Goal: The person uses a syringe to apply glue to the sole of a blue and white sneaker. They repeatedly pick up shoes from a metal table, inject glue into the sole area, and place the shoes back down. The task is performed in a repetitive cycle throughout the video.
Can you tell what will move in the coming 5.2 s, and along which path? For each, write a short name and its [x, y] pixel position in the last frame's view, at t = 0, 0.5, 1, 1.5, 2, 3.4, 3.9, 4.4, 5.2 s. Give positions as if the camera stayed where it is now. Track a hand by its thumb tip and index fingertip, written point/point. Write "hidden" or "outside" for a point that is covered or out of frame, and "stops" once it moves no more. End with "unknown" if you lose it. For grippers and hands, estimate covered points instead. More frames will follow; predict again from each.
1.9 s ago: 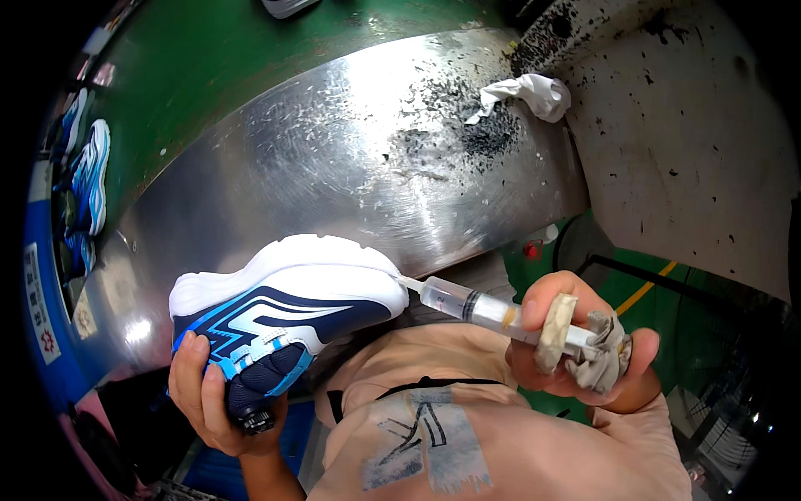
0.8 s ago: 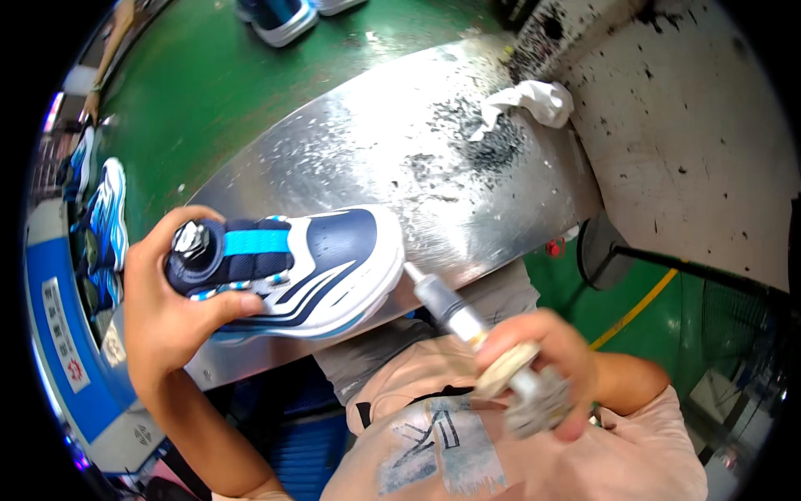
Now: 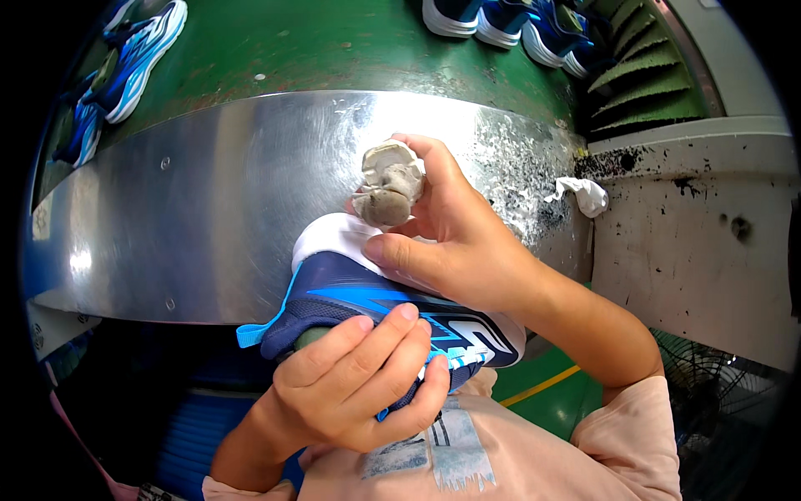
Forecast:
glue syringe wrapped with tape: [388, 182] [379, 189] [394, 183] [547, 238] [535, 237] [602, 243] [555, 262] [546, 230] [156, 214]
blue and white sneaker: [382, 307] [379, 307] [389, 318] outside outside stops
blue and white sneaker: [140, 60] [140, 60] [140, 60] [140, 60] [140, 60] [140, 60] [292, 257] [327, 273] [314, 292]
left hand: [415, 364]/[433, 372] [407, 366]/[423, 379] [405, 365]/[424, 376] outside outside [256, 275]/[311, 104] [319, 348]/[352, 306] [353, 363]/[363, 348] [374, 404]/[381, 386]
right hand: [372, 244]/[383, 146] [357, 249]/[368, 158] [386, 234]/[395, 146] [510, 290]/[543, 234] [498, 294]/[534, 241] [633, 252]/[598, 239] [541, 287]/[550, 245] [747, 232]/[551, 195] unknown

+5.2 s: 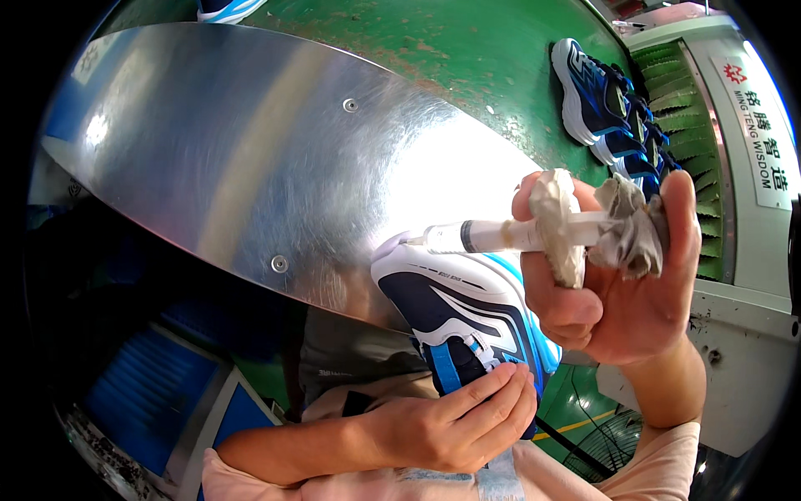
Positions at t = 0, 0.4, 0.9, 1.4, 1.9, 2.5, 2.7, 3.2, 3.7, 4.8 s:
glue syringe wrapped with tape: [526, 234] [575, 296] [581, 370] [582, 385] [584, 373] [596, 368] [598, 374] [589, 396] [579, 343] [605, 380]
blue and white sneaker: [466, 313] [463, 309] [465, 307] [457, 309] [443, 309] [471, 310] [485, 318] [487, 322] [544, 326] [482, 332]
left hand: [505, 410]/[514, 397] [498, 398]/[506, 389] [483, 385]/[497, 380] [493, 372]/[507, 360] [514, 373]/[535, 327] [533, 356]/[585, 292] [552, 349]/[593, 290] [578, 329]/[581, 278] [550, 372]/[597, 344] [470, 387]/[484, 386]
right hand: [681, 139]/[504, 208] [724, 296]/[567, 279] [661, 402]/[557, 355] [650, 406]/[566, 378] [631, 386]/[557, 365] [622, 391]/[570, 354] [626, 399]/[572, 356] [612, 440]/[560, 380] [611, 351]/[594, 340] [676, 399]/[582, 372]

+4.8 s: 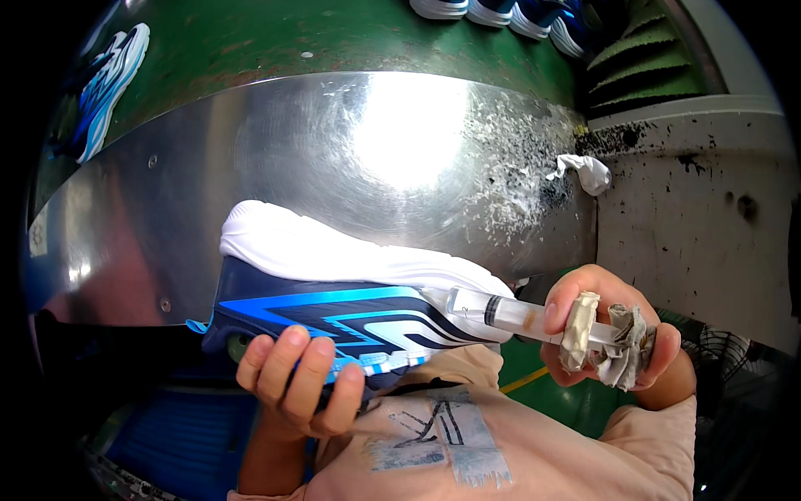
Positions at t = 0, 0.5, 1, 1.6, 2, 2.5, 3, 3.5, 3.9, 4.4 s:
glue syringe wrapped with tape: [541, 322] [588, 337] [589, 330] [554, 320] [556, 325] [546, 222] [540, 226] [558, 208] [551, 239] [595, 227]
blue and white sneaker: [357, 294] [375, 290] [417, 260] [444, 198] [439, 185] outside outside stops
blue and white sneaker: [106, 94] [106, 94] [106, 94] [106, 94] [106, 94] [106, 94] [102, 95] [149, 98] [302, 166] [345, 246]
left hand: [362, 368]/[355, 368] [346, 341]/[328, 328] [377, 308]/[359, 254] [408, 214]/[388, 99] [409, 186]/[388, 93] outside unknown
right hand: [704, 336]/[514, 307] [676, 354]/[553, 328] [660, 383]/[558, 323] [585, 420]/[542, 315] [568, 424]/[558, 317] [512, 268]/[542, 211] [497, 275]/[533, 223] [509, 245]/[552, 207] [533, 276]/[543, 225] [622, 239]/[587, 216]

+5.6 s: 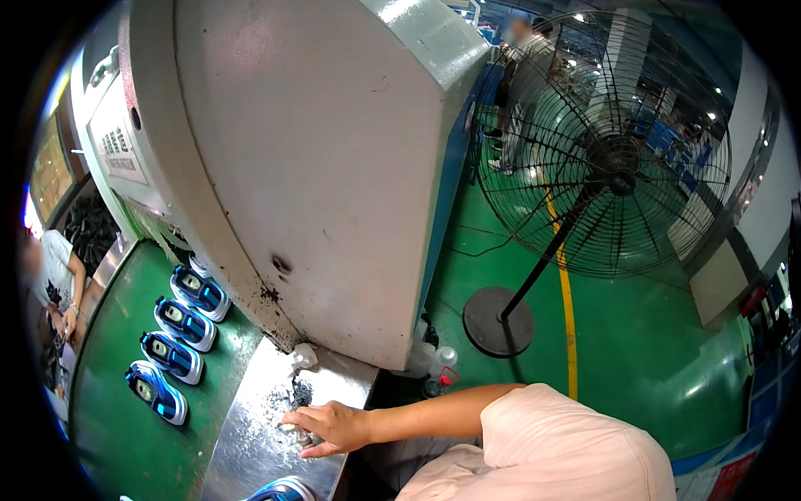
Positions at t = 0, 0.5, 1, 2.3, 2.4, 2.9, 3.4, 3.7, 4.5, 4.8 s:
glue syringe wrapped with tape: [300, 423] [303, 422] [309, 395] outside outside outside outside outside [321, 476] [325, 472]
blue and white sneaker: [280, 491] [280, 491] [280, 491] outside outside outside outside outside outside outside
right hand: [306, 456]/[285, 418] [310, 457]/[286, 421] [321, 369]/[307, 391] [153, 496]/outside [156, 500]/outside unknown

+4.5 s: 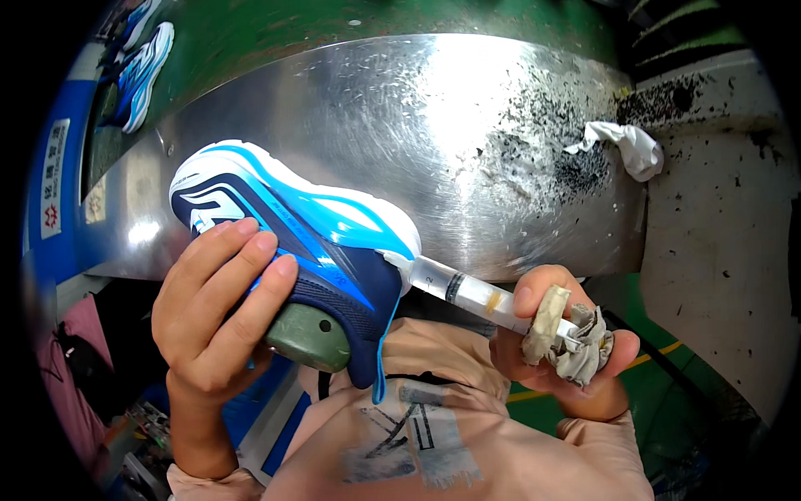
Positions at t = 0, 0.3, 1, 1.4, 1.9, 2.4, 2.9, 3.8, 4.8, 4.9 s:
glue syringe wrapped with tape: [507, 309] [517, 311] [567, 322] [507, 383] [523, 230] [199, 287] [416, 388] [537, 378] [531, 172] [448, 158]
blue and white sneaker: [298, 250] [302, 240] [385, 260] [388, 267] [344, 271] [280, 286] [320, 310] [319, 258] [283, 162] [294, 177]
left hand: [264, 307]/[279, 256] [259, 287]/[291, 226] [402, 282]/[388, 137] [424, 239]/[355, 130] [351, 338]/[384, 294] [283, 350]/[281, 353] [308, 356]/[278, 371] [285, 305]/[228, 253] [209, 167]/[189, 133] [226, 185]/[199, 151]
right hand: [665, 340]/[484, 293] [644, 346]/[480, 296] [654, 385]/[522, 283] [514, 480]/[489, 344] [592, 211]/[514, 214] [59, 215]/[266, 264] outside/[441, 340] [618, 479]/[511, 346] [471, 220]/[534, 121] [387, 220]/[459, 119]

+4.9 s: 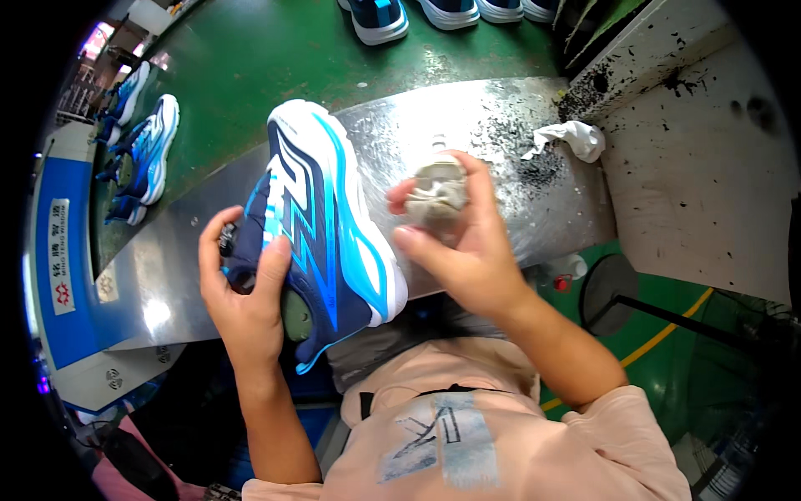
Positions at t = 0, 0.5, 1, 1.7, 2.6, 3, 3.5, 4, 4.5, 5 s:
glue syringe wrapped with tape: [437, 188] [439, 233] [481, 184] [528, 230] [483, 230] [567, 177] [501, 214] [503, 213] [507, 217] [520, 210]
blue and white sneaker: [319, 225] [330, 231] [308, 230] [315, 225] [313, 230] [307, 247] [296, 1] outside stops
blue and white sneaker: [146, 150] [146, 150] [146, 150] [146, 150] [146, 150] [146, 150] [146, 150] [153, 143] [183, 158] [219, 202]
left hand: [273, 232]/[240, 210] [293, 219]/[261, 201] [264, 233]/[228, 239] [251, 250]/[220, 245] [255, 251]/[220, 244] [263, 285]/[234, 261] [294, 18]/[252, 1] [149, 156]/[130, 155] [173, 185]/[151, 171] [235, 259]/[231, 256]
right hand: [402, 240]/[438, 158] [401, 279]/[435, 197] [438, 240]/[472, 150] [637, 206]/[514, 208] [605, 201]/[467, 215] [609, 211]/[557, 148] [479, 260]/[493, 197] [473, 273]/[491, 217] [477, 253]/[499, 199] [485, 251]/[511, 201]

